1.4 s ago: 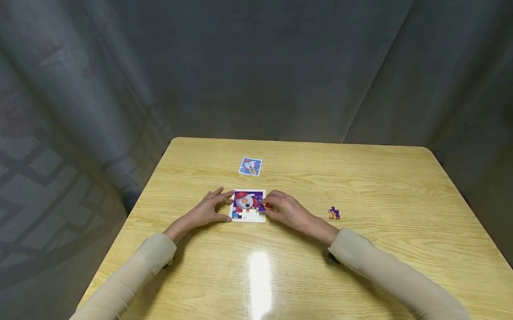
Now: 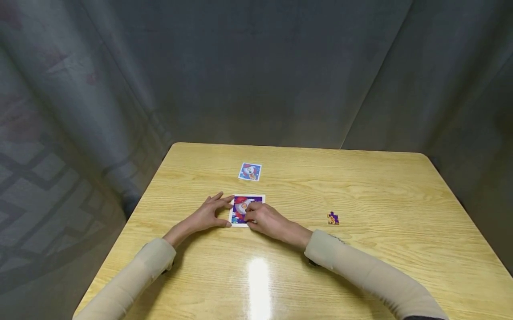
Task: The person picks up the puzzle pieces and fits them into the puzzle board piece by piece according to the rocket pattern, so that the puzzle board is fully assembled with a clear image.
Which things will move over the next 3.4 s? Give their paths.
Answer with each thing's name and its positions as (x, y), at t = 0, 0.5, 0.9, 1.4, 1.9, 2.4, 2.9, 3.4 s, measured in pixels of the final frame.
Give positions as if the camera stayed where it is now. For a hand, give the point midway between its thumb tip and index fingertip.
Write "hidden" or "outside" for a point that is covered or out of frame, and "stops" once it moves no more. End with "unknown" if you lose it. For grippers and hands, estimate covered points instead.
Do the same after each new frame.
purple and yellow puzzle piece: (333, 219) (333, 219) (333, 219) (333, 218) (333, 217) (331, 218) (329, 217) (314, 211)
right hand: (247, 226) (247, 227) (253, 229) (301, 212) (334, 218) (334, 219) (331, 218) (316, 210)

